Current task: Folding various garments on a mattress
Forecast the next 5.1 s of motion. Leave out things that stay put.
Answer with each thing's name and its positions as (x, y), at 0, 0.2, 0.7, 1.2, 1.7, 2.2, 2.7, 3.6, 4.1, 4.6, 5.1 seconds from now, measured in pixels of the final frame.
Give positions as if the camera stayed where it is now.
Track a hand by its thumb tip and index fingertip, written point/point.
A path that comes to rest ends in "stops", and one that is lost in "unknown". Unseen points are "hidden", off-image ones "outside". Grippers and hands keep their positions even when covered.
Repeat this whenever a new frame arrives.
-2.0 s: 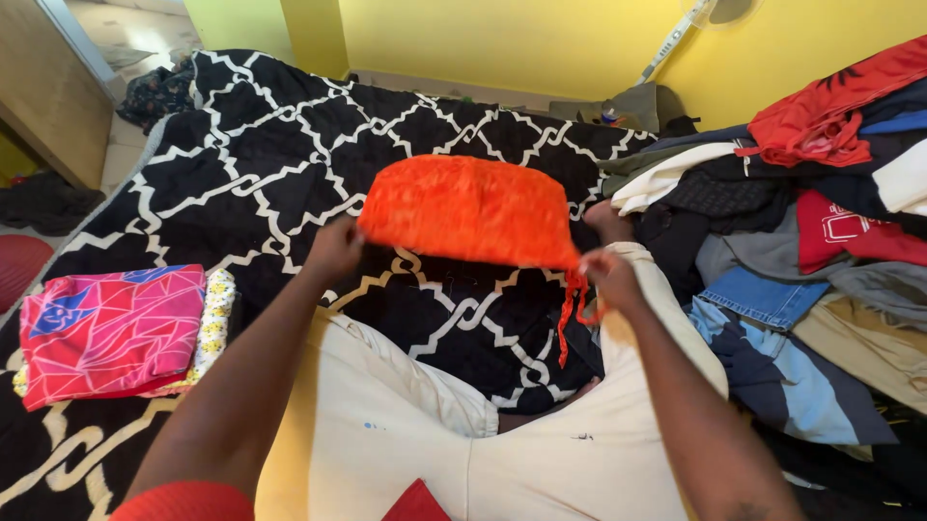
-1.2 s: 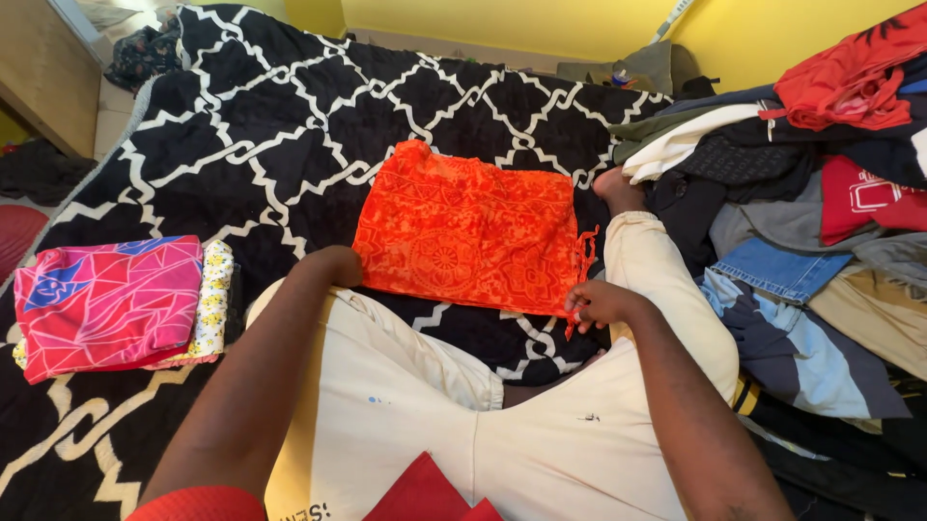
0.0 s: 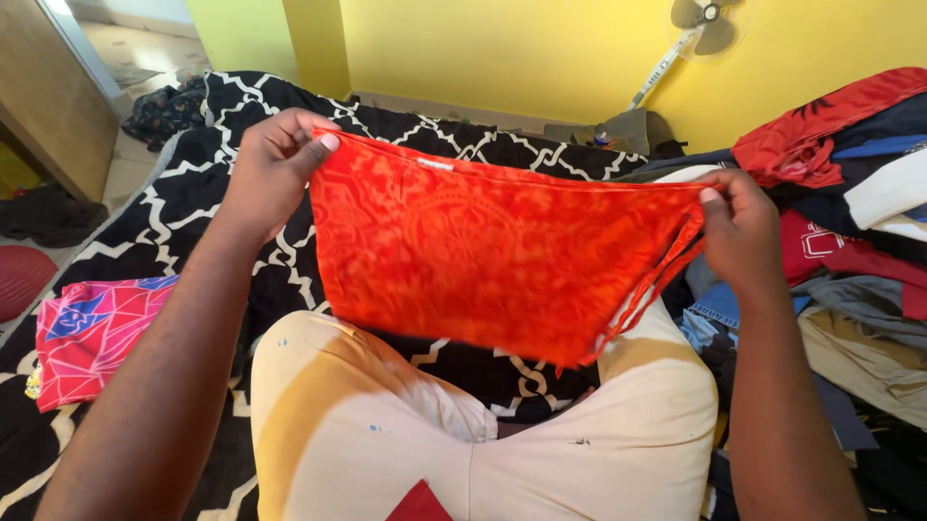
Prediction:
orange patterned garment with ties: (485, 258) (496, 283) (491, 283) (485, 325) (482, 323) (482, 322) (484, 322) (485, 323) (484, 324) (484, 323) (485, 315)
left hand: (336, 140)/(341, 139) (355, 157)/(358, 155) (422, 204)/(423, 204) (489, 307)/(488, 301) (493, 310)/(488, 303) (489, 307)/(486, 306) (490, 304)/(488, 304) (482, 307)/(489, 301) (489, 318)/(490, 309) (484, 315)/(481, 306) (492, 338)/(469, 314)
right hand: (711, 195)/(697, 190) (685, 202)/(677, 194) (600, 226)/(586, 214) (498, 310)/(498, 295) (501, 312)/(496, 292) (503, 307)/(498, 296) (501, 307)/(496, 297) (503, 308)/(500, 298) (496, 313)/(491, 304) (493, 325)/(495, 312) (483, 359)/(479, 350)

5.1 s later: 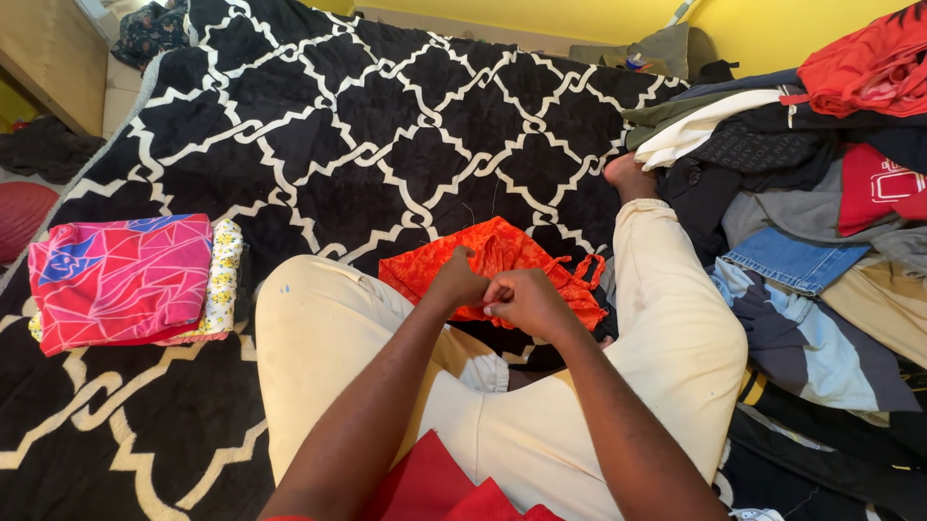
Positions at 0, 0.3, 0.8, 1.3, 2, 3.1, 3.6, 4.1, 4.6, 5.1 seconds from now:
orange patterned garment with ties: (492, 265) (494, 265) (496, 278) (507, 191) (551, 136) (503, 147) (483, 218) stops
left hand: (500, 290)/(476, 262) (467, 280)/(458, 249) (452, 233)/(456, 234) (428, 73)/(455, 81) outside/(439, 37) (444, 149)/(441, 152) (423, 280)/(423, 273) (411, 277)/(409, 277) (410, 273)/(408, 276) (430, 290)/(423, 261)
right hand: (489, 313)/(485, 304) (481, 327)/(480, 318) (513, 333)/(512, 326) (625, 148)/(629, 134) (713, 75)/(696, 59) (567, 181)/(564, 174) (519, 300)/(511, 285) (554, 322)/(546, 305) (604, 289)/(603, 275) (616, 269)/(615, 261)

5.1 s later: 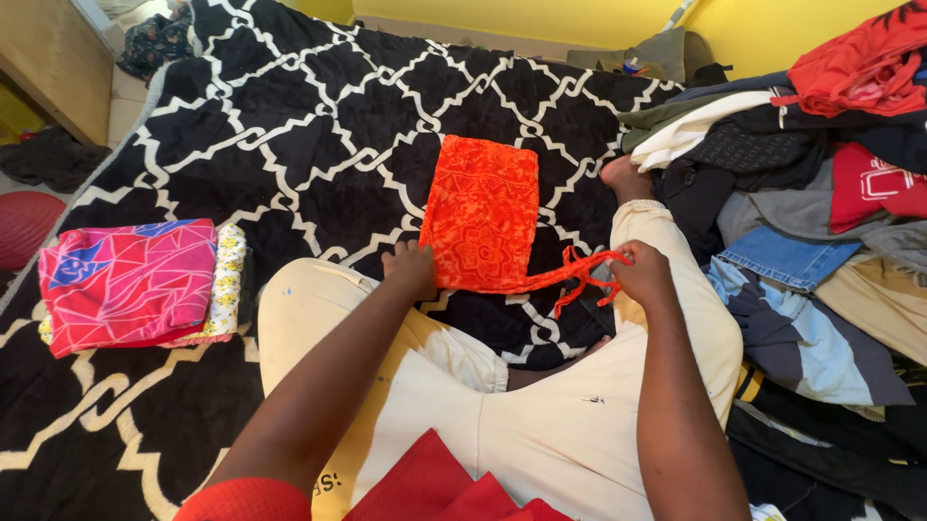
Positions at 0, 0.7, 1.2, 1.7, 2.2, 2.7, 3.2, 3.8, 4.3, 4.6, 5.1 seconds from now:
orange patterned garment with ties: (482, 214) (476, 212) (471, 213) (470, 210) (467, 212) (473, 212) (479, 212) (482, 232) (486, 274) (489, 277) (489, 257)
left hand: (432, 288)/(425, 260) (512, 279)/(512, 275) (512, 293)/(510, 290) (509, 286)/(502, 285) (512, 286)/(504, 284) (484, 267)/(496, 264) (433, 270)/(414, 244) (424, 280)/(426, 261) (426, 311)/(446, 303) (444, 294)/(446, 301) (446, 205)/(431, 189)
right hand: (614, 265)/(613, 257) (618, 243)/(614, 235) (623, 207)/(618, 191) (534, 147)/(503, 139) (512, 205)/(486, 186) (534, 274)/(525, 262) (502, 298)/(485, 274) (521, 300)/(512, 289) (536, 341)/(518, 333) (533, 341)/(512, 328) (547, 231)/(565, 208)

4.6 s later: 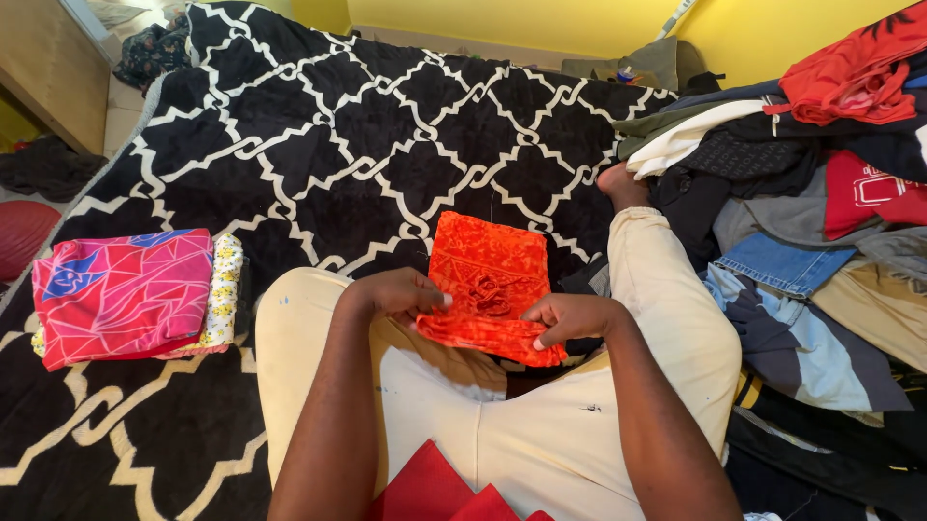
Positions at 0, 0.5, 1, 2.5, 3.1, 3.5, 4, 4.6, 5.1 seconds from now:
orange patterned garment with ties: (490, 285) (490, 266) (491, 266) (493, 263) (498, 267) stops
left hand: (445, 302)/(448, 310) (447, 214)/(431, 198) (450, 261)/(430, 243) (463, 240)/(465, 261) (474, 251)/(478, 262) (469, 269)/(465, 265) (473, 269)/(463, 271) (470, 261)/(465, 270) (467, 255)/(464, 268)
right hand: (535, 350)/(513, 337) (547, 239)/(564, 217) (537, 272)/(545, 256) (527, 276)/(531, 265) (535, 280)/(538, 268) (536, 280)/(538, 270) (524, 280)/(529, 279) (532, 278)/(534, 271) (542, 269)/(550, 253)

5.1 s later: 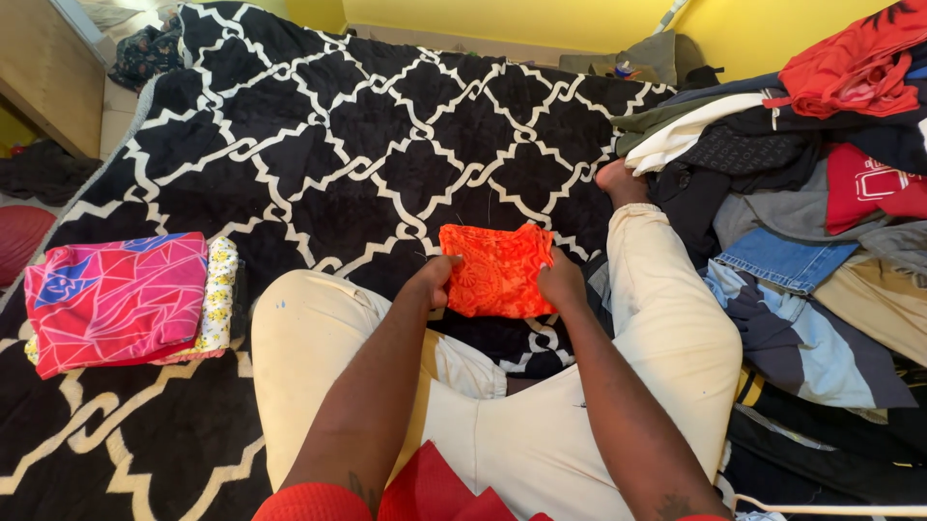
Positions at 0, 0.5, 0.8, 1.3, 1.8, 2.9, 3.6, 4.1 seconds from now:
orange patterned garment with ties: (497, 269) (470, 252) (477, 268) (476, 268) (470, 263) (466, 266) (469, 265) (470, 260)
left hand: (465, 253)/(462, 265) (461, 250)/(464, 263) (470, 255)/(465, 266) (464, 244)/(457, 247) (480, 233)/(481, 246) (445, 259)/(435, 231) (454, 264)/(440, 232) (450, 264)/(434, 223)
right hand: (541, 265)/(549, 249) (468, 277)/(462, 249) (487, 314)/(503, 252) (488, 294)/(492, 261) (468, 286)/(475, 260) (480, 295)/(494, 270) (493, 311)/(480, 264) (471, 298)/(469, 273)

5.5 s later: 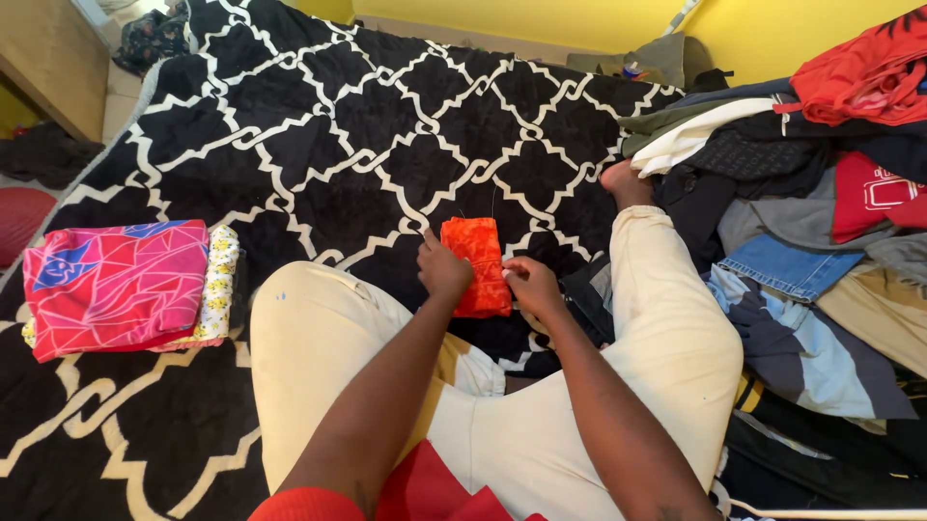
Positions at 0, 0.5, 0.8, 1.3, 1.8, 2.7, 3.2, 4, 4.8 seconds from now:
orange patterned garment with ties: (477, 265) (481, 259) (480, 258) (481, 262) (484, 257) (316, 210) (79, 248) (99, 284) (163, 268)
left hand: (466, 261)/(426, 231) (485, 244)/(474, 261) (490, 256)/(482, 259) (487, 260)/(480, 258) (479, 261)/(471, 253) (322, 223)/(302, 197) (87, 260)/(64, 251) (53, 324)/outside (199, 260)/(171, 273)
right hand: (505, 271)/(501, 263) (499, 264)/(502, 264) (499, 263)/(499, 264) (495, 270)/(500, 263) (517, 252)/(509, 260) (515, 265)/(508, 272) (503, 274)/(502, 278) (502, 286)/(503, 282) (491, 301)/(492, 294)

